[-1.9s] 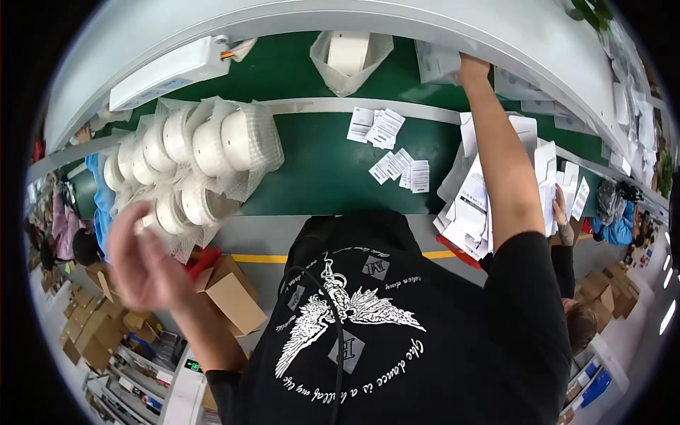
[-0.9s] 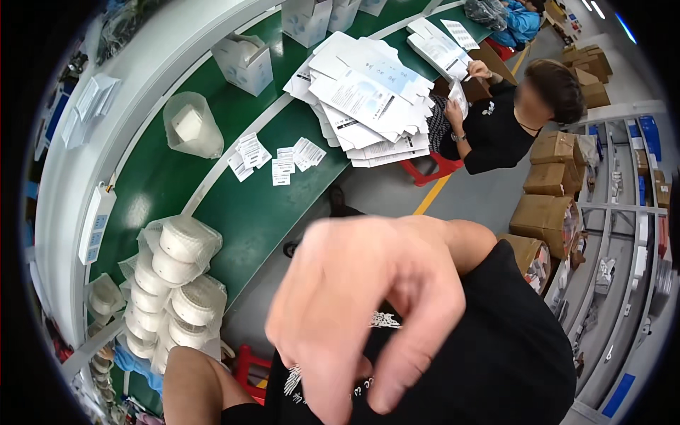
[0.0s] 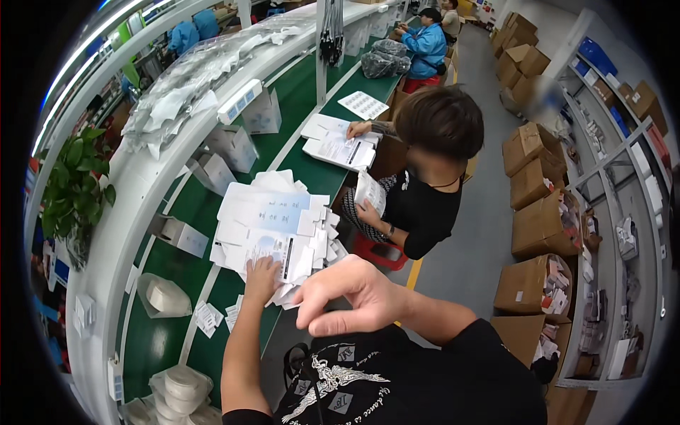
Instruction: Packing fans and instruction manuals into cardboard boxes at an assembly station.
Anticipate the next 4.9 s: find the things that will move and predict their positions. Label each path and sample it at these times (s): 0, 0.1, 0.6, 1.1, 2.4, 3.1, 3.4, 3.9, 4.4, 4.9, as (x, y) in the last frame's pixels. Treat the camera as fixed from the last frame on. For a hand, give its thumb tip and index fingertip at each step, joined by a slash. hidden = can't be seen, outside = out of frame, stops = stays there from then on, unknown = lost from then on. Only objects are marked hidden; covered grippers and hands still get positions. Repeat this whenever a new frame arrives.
white and blue fan box: (271, 228) (271, 228) (275, 238) (221, 256) (214, 373) (207, 386) (231, 387) (244, 379) (245, 365) (227, 370)
left hand: (282, 295)/(279, 260) (281, 292)/(280, 264) (295, 277)/(286, 261) (195, 296)/(191, 290) (219, 389)/(183, 371) (216, 396)/(200, 388) (224, 401)/(210, 397) (246, 389)/(227, 381) (245, 369)/(218, 356) (201, 377)/(202, 376)
right hand: (317, 330)/(310, 323) (326, 300)/(322, 298) (308, 265)/(308, 261) (245, 267)/(244, 231) (192, 377)/(206, 376) (208, 354)/(204, 346) (214, 371)/(213, 361) (230, 360)/(231, 354) (247, 354)/(243, 341) (241, 314)/(239, 302)

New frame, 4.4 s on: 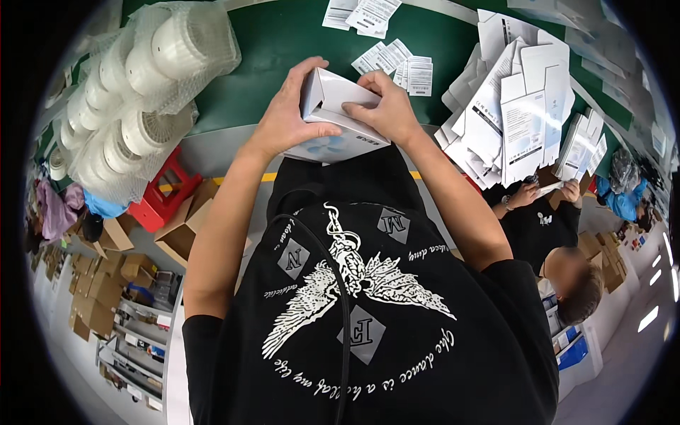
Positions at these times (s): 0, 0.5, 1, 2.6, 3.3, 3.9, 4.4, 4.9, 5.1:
white and blue fan box: (335, 119) (305, 93) (325, 57) (322, 92) (336, 5) outside outside stops
white fan in bubble wrap: outside outside outside (296, 120) outside hidden hidden hidden hidden
small white instruction manual: (396, 57) (389, 58) (332, 96) hidden hidden hidden hidden hidden hidden
left hand: (338, 133)/(320, 70) (249, 65)/(239, 52) (294, 106)/(326, 109) (270, 49)/(271, 28) (279, 87)/(282, 77) (282, 71)/(273, 53) (282, 76)/(271, 57) (287, 65)/(275, 48) (284, 62)/(273, 46)
right hand: (349, 108)/(362, 87) (389, 56)/(405, 47) (337, 93)/(354, 91) (367, 166)/(460, 107) (331, 25)/outside unknown

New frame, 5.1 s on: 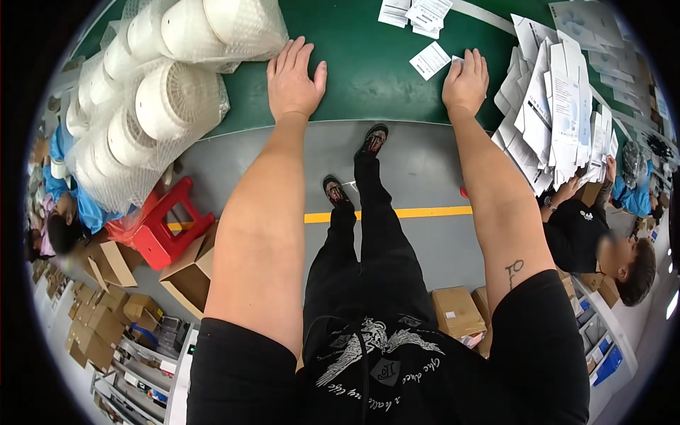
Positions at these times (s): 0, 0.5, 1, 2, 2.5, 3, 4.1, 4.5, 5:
left hand: (322, 63)/(311, 45) (319, 62)/(310, 46) (315, 66)/(307, 49) (313, 88)/(294, 56) (314, 81)/(286, 53) (319, 84)/(273, 57) (266, 231)/(267, 233) (251, 232)/(252, 233) (214, 201)/(216, 204)
right hand: (457, 61)/(467, 51) (459, 63)/(468, 52) (456, 65)/(465, 55) (444, 70)/(456, 59) (442, 65)/(451, 54) (443, 63)/(452, 53) (436, 218)/(432, 212) (430, 229)/(421, 220) (538, 116)/(554, 90)

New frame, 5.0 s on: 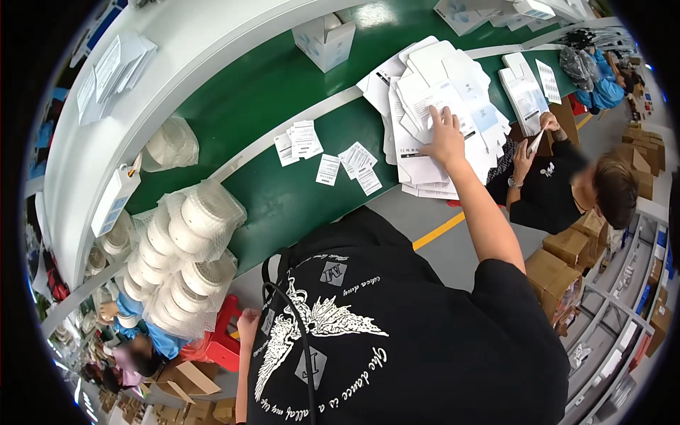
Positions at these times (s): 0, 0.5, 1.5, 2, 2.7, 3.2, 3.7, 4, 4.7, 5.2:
white and blue fan box: (450, 104) (453, 102) (271, 246) (276, 251) (279, 243) (317, 227) (319, 231) (328, 220) (267, 213) (266, 234)
small white instruction manual: (328, 170) (328, 170) (328, 170) (328, 170) (328, 170) (328, 170) (328, 170) (328, 170) (342, 171) (309, 198)
left hand: (255, 308)/(257, 309) (424, 137)/(427, 118) (270, 242)/(211, 224) (287, 267)/(252, 231) (286, 258)/(249, 214) (304, 256)/(294, 235) (310, 240)/(296, 220) (322, 227)/(293, 195) (271, 226)/(285, 212) (235, 250)/(238, 247)
right hand: (433, 140)/(434, 107) (510, 121)/(495, 101) (283, 240)/(296, 237) (264, 252)/(277, 239) (283, 254)/(285, 218) (347, 182)/(350, 160) (336, 190)/(331, 184) (335, 206)/(345, 189) (341, 183)/(337, 176) (253, 195)/(250, 196)

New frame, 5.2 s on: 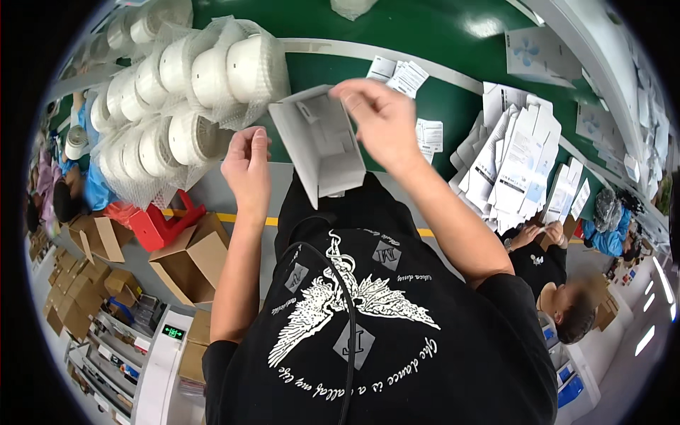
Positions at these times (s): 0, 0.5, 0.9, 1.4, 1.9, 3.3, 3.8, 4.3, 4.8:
white and blue fan box: (319, 143) (328, 153) (332, 160) (313, 175) (325, 148) (449, 4) stops
white and blue fan box: (528, 161) (528, 161) (528, 161) (528, 161) (528, 161) (530, 158) (487, 149) (352, 136) (319, 155)
white fan in bubble wrap: (354, 7) outside (403, 124) (330, 171) (321, 127) hidden hidden hidden hidden
small white instruction manual: (377, 138) (312, 148) (312, 154) hidden hidden hidden hidden hidden hidden
left hand: (262, 136)/(265, 134) (303, 111)/(305, 106) (310, 116)/(306, 115) (298, 104)/(288, 110) (294, 111)/(283, 118) (254, 155)/(253, 152) (378, 153)/(395, 116) (317, 139)/(304, 127) (305, 143)/(267, 73)
right hand: (346, 95)/(338, 92) outside (425, 174)/(473, 137) (365, 201)/(369, 164) (349, 156)/(328, 115) (494, 156)/(516, 154) (507, 177)/(503, 156) (384, 132)/(442, 119) (359, 138)/(364, 139)

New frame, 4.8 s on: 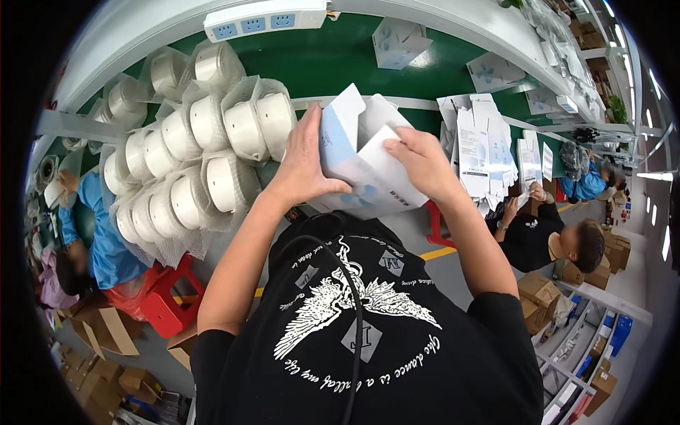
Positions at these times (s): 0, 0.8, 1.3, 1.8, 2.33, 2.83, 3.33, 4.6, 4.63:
white and blue fan box: (367, 157) (383, 164) (386, 183) (363, 155) (305, 185) (337, 166) (343, 175) (355, 184) (355, 182)
small white instruction manual: hidden hidden (419, 146) (403, 151) (400, 155) (405, 193) (366, 153) (334, 181) (334, 180)
left hand: (342, 163)/(315, 110) (353, 190)/(345, 151) (384, 186)/(366, 147) (294, 129)/(302, 128) (303, 196)/(307, 189) (272, 117)/(275, 119) (337, 147)/(324, 135) (321, 171)/(308, 174) (322, 173)/(308, 176)
right hand: (385, 144)/(385, 147) (438, 142)/(442, 133) (390, 177)/(402, 170) (403, 157)/(413, 143) (401, 159)/(404, 153) (405, 201)/(401, 192) (386, 183)/(385, 166) (319, 120)/(325, 91) (310, 121)/(318, 88)

